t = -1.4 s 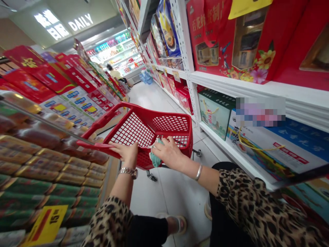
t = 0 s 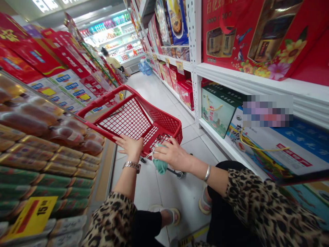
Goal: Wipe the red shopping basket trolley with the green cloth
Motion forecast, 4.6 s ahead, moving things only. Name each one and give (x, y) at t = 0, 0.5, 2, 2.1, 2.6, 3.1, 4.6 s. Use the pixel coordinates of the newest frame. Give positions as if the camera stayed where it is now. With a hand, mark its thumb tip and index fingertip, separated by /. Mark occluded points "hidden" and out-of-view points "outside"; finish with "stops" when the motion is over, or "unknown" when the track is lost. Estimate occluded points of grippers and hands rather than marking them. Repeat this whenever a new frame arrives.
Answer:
red shopping basket trolley: (139, 125) (138, 131) (135, 132) (135, 132) (133, 134) (128, 136) (150, 138)
green cloth: (160, 162) (176, 137) (164, 153) (159, 168) (169, 155) (168, 144) (178, 131)
left hand: (142, 138)/(121, 135) (136, 144)/(127, 141) (134, 148)/(125, 144) (134, 148)/(125, 144) (133, 151)/(124, 147) (134, 153)/(122, 148) (136, 153)/(136, 143)
right hand: (163, 156)/(154, 156) (181, 134)/(170, 132) (168, 157)/(160, 159) (163, 170)/(156, 174) (170, 157)/(164, 159) (173, 145)/(164, 144) (179, 129)/(172, 128)

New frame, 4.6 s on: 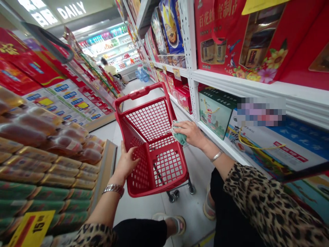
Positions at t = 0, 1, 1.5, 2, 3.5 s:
red shopping basket trolley: (152, 143) (156, 136) (156, 133) (155, 133) (144, 144)
green cloth: (178, 134) (171, 141) (148, 181) (161, 157) (172, 138)
left hand: (138, 159)/(137, 148) (126, 155)/(120, 152) (123, 161)/(113, 157) (125, 165)/(113, 156) (116, 171)/(107, 164)
right hand: (179, 133)/(172, 132) (173, 141)/(165, 139) (151, 192)/(148, 193) (164, 160)/(159, 162) (174, 138)/(169, 139)

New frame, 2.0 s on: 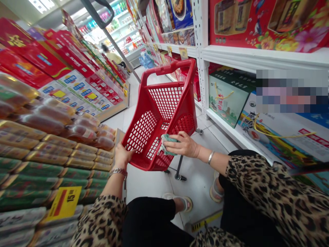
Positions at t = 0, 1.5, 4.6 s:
red shopping basket trolley: (161, 121) (151, 132) hidden
green cloth: (168, 144) (179, 126) (186, 127)
left hand: (134, 151)/(123, 143) (126, 157)/(118, 150) unknown
right hand: (170, 147)/(166, 149) (180, 126)/(175, 127) (190, 125)/(184, 124)

